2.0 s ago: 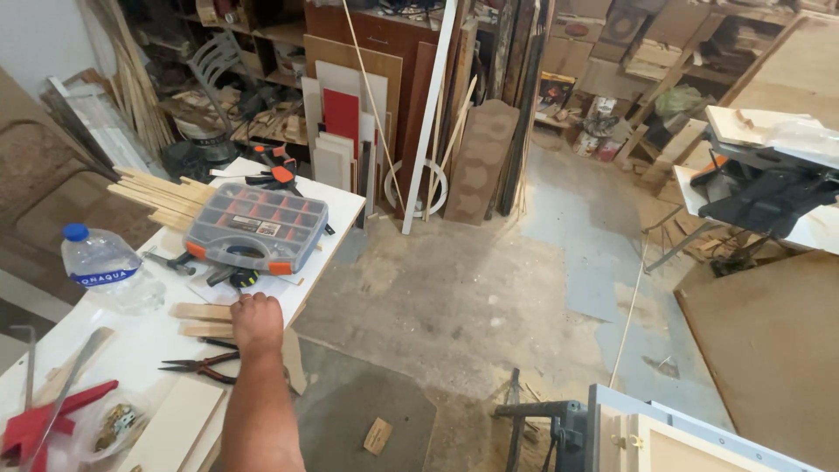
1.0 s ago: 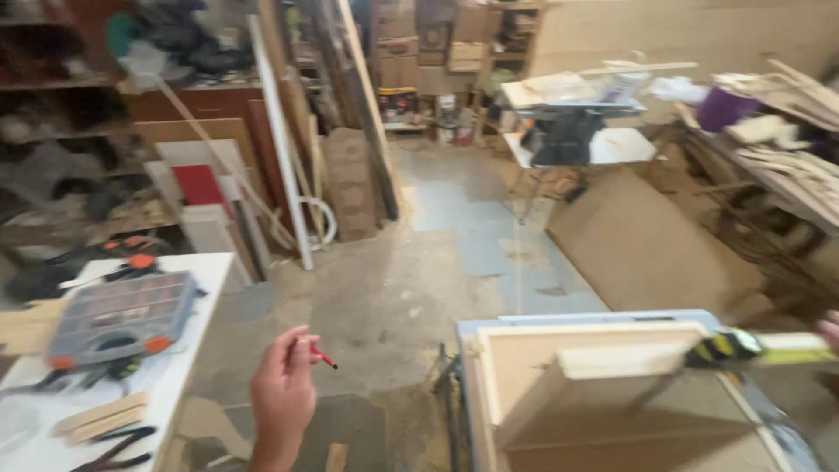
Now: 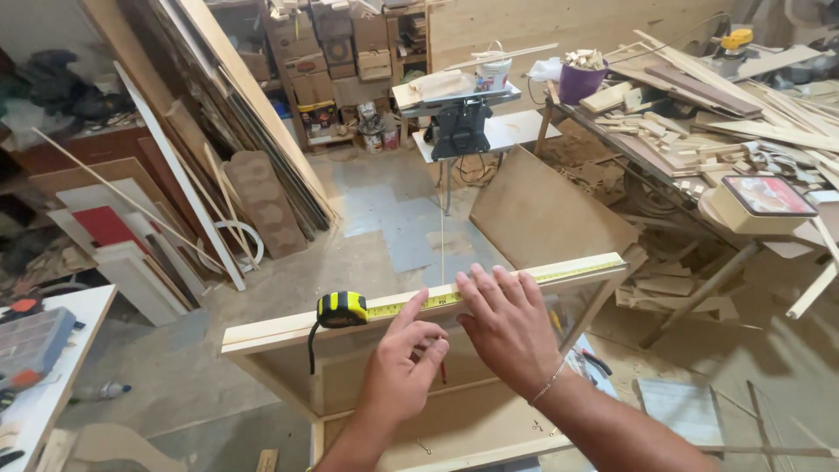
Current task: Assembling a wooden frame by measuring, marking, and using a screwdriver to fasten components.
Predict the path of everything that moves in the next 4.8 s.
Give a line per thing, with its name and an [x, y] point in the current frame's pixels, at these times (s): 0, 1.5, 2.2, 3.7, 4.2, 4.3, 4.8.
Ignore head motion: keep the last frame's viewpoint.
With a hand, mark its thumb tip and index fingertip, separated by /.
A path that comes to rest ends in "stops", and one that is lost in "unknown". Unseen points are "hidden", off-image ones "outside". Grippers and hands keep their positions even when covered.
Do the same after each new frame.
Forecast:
red pencil: [443, 371] [530, 354] [483, 252] [496, 258] [499, 273] [496, 273] [492, 277]
yellow and black tape measure: [342, 309] [351, 304] [351, 312] [360, 313] stops
hinged wooden frame case: [426, 347] [435, 334] [444, 328] [437, 312] stops
left hand: [442, 345]/[447, 348] [443, 314]/[452, 329] [432, 324]/[445, 302] [427, 310]/[432, 299] [431, 308]/[426, 297] stops
right hand: [462, 315]/[461, 278] [489, 320]/[486, 321] [464, 271]/[459, 284] [473, 272]/[467, 282] [469, 288]/[464, 298] [467, 288]/[463, 297] [461, 290]/[459, 299]

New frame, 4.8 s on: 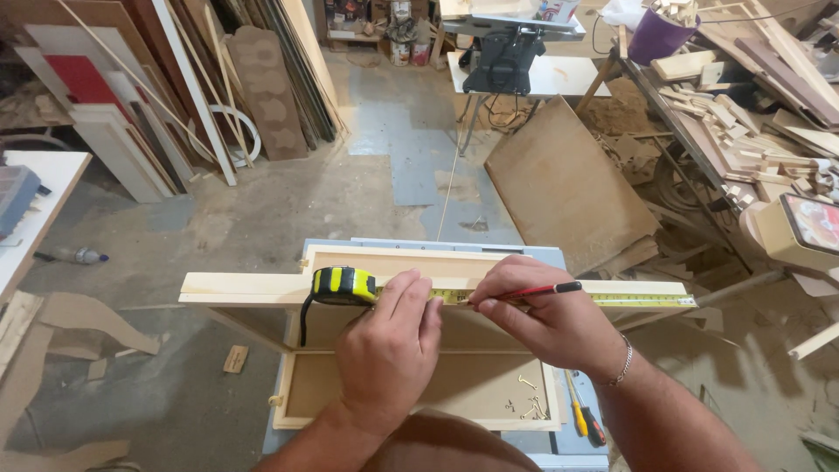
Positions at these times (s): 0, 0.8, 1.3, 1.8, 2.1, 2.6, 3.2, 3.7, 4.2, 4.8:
red pencil: [524, 294] [499, 305] [499, 316] [498, 309] [547, 277] [531, 300] [530, 304] [521, 302] [527, 299] [532, 330]
yellow and black tape measure: [343, 286] [341, 285] [323, 290] [379, 293] [385, 290] [385, 290] [385, 291] [384, 290] [385, 294] [345, 297]
hinged wooden frame case: [443, 319] [444, 320] [444, 329] [432, 329] [429, 323] [428, 322] [428, 323] [427, 323] [430, 328] [422, 338]
left hand: [435, 300]/[429, 281] [434, 301]/[429, 279] [418, 294]/[421, 297] [413, 297]/[406, 290] [421, 300]/[406, 284] [420, 295]/[404, 280] [419, 295]/[401, 281] [419, 293]/[403, 283] [418, 296]/[404, 287] [374, 311]/[360, 302]
right hand: [480, 299]/[474, 308] [474, 291]/[468, 289] [493, 311]/[464, 303] [473, 299]/[463, 295] [508, 269]/[481, 262] [486, 308]/[472, 305] [481, 310]/[469, 306] [491, 296]/[473, 281] [492, 316]/[502, 277] [492, 319]/[518, 314]

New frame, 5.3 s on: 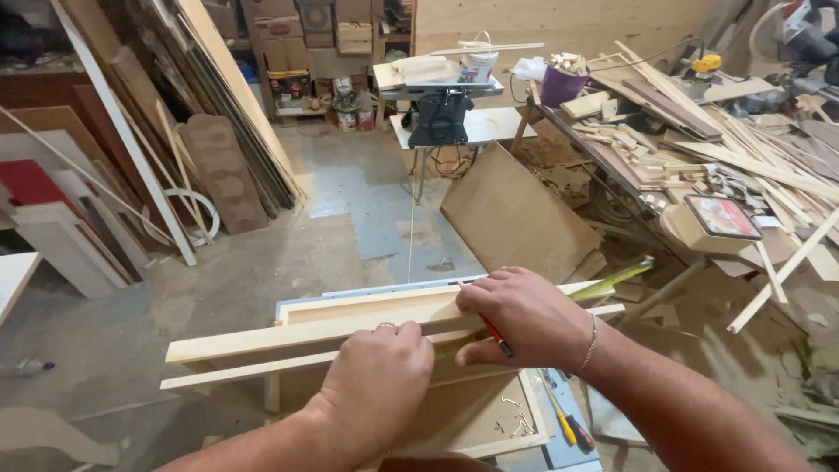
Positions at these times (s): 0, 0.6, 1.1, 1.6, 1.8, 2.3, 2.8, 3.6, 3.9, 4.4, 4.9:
red pencil: [489, 325] [492, 329] [492, 323] [495, 321] [499, 321] [498, 325] [511, 420] [447, 420] stops
yellow and black tape measure: [400, 361] [396, 384] outside outside hidden hidden hidden [311, 445] stops
yellow-handled screwdriver: [564, 423] [564, 423] [564, 423] [564, 423] [564, 423] [564, 423] [564, 417] [565, 407] [563, 409] [617, 385] [681, 242]
hinged wooden frame case: [393, 334] [402, 339] [394, 348] [401, 341] [402, 339] [399, 345] [412, 332] [431, 326] [449, 320] [445, 322] [417, 328]
left hand: [407, 366]/[412, 367] [402, 386]/[405, 392] outside outside [335, 451]/[325, 445] [389, 416]/[383, 404] [398, 327]/[401, 316] [411, 324]/[412, 312] [419, 310]/[415, 303] [422, 310]/[417, 303] [427, 318]/[414, 304]
right hand: [455, 364]/[475, 319] [455, 330]/[483, 322] [454, 321]/[478, 316] [453, 324]/[476, 318] [457, 324]/[472, 313] [456, 328]/[478, 319] [471, 400]/[470, 390] [566, 422]/[567, 423] [563, 418]/[568, 422] [616, 385]/[618, 390] [743, 248]/[725, 243]

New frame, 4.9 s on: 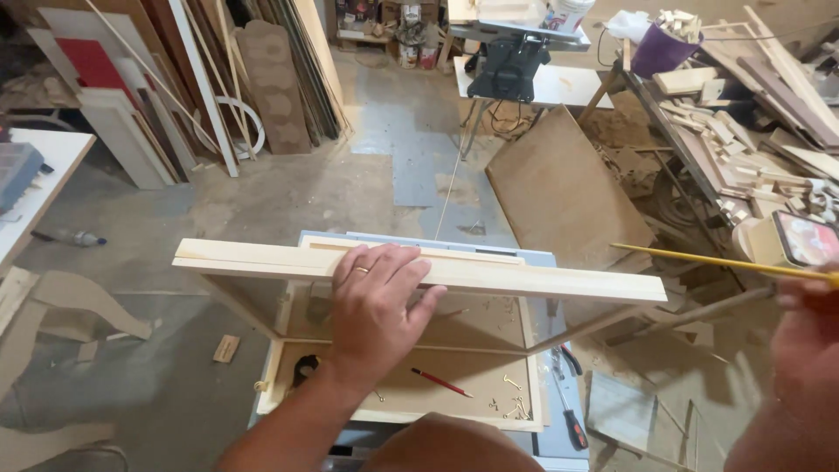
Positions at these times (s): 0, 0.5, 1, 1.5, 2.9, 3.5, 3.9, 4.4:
yellow-handled screwdriver: [773, 267] [531, 191] [507, 193] [499, 195] [474, 231] [617, 198] [752, 406] [593, 399]
hinged wooden frame case: [426, 295] [366, 289] [362, 285] [356, 282] [364, 287] [402, 301] [414, 305] [470, 297]
left hand: [440, 287]/[429, 268] [426, 280]/[413, 268] [424, 275]/[410, 266] [419, 274]/[407, 266] [424, 278]/[410, 260] [423, 288]/[410, 271] [433, 297]/[419, 274] [455, 294]/[418, 269]
right hand: outside/[831, 281] [511, 162]/[522, 131] [488, 162]/[495, 138] [481, 165]/[487, 140] [459, 202]/[474, 189] [616, 160]/[666, 129] [838, 382]/[817, 374] [597, 410]/[597, 402]

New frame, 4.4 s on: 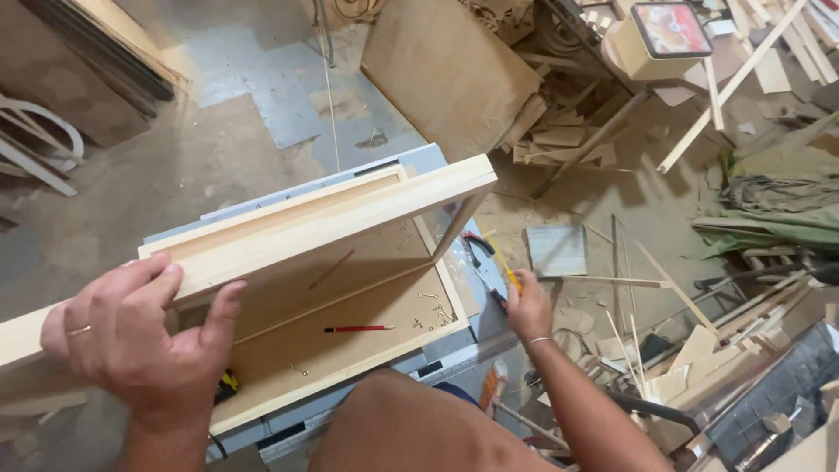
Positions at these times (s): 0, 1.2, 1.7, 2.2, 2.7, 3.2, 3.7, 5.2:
yellow-handled screwdriver: [509, 273] [465, 297] stops
hinged wooden frame case: [269, 275] [193, 295] [114, 316] [110, 323] [120, 327] [126, 334] [119, 335] [103, 337]
left hand: [236, 287]/[175, 276] [147, 288]/[130, 270] [108, 302]/[78, 288] [117, 307]/[71, 288] [131, 316]/[86, 288] [142, 327]/[83, 299] [132, 329]/[81, 299] [117, 336]/[73, 296]
right hand: [512, 282]/[513, 273] [317, 376]/[312, 368] [273, 375]/[270, 369] [293, 370]/[305, 379] [300, 385]/[295, 370] [312, 345]/[307, 342] [308, 346]/[316, 348] [310, 363]/[318, 361]

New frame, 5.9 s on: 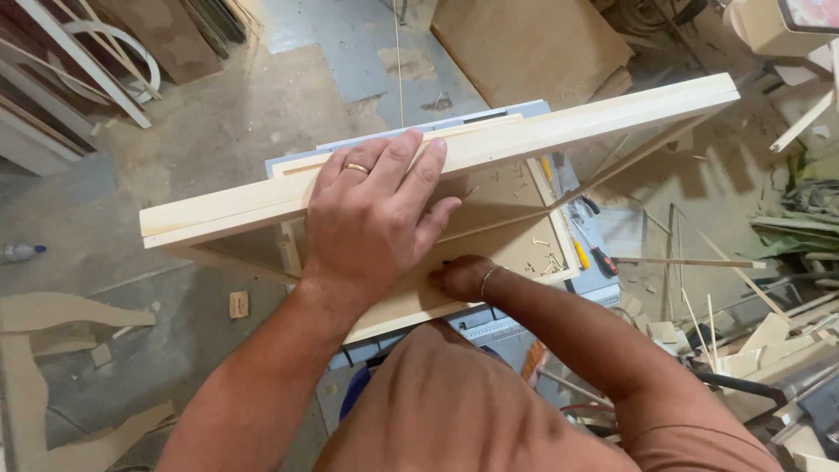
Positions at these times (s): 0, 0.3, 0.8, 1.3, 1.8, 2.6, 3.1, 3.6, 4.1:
hinged wooden frame case: [446, 187] [450, 188] [451, 192] [459, 184] [481, 186] [488, 182] [515, 149] stops
small brass latch hook: [451, 256] [468, 229] [521, 149] [494, 144] [523, 151] [513, 139] [512, 121] [507, 121] [504, 121]
left hand: [454, 193]/[438, 145] [452, 193]/[439, 145] [477, 183]/[469, 136] [487, 156]/[481, 150] [496, 161]/[495, 151] [493, 156]/[507, 143] [490, 127]/[504, 133] [484, 128]/[500, 133] [476, 137]/[499, 131]
right hand: [427, 279]/[444, 288] [444, 304]/[447, 297] [518, 152]/[519, 155] [497, 159]/[491, 143] [534, 162]/[524, 155] [538, 156]/[514, 156] [632, 187]/[629, 183] [537, 262]/[538, 259] [543, 253]/[549, 255]

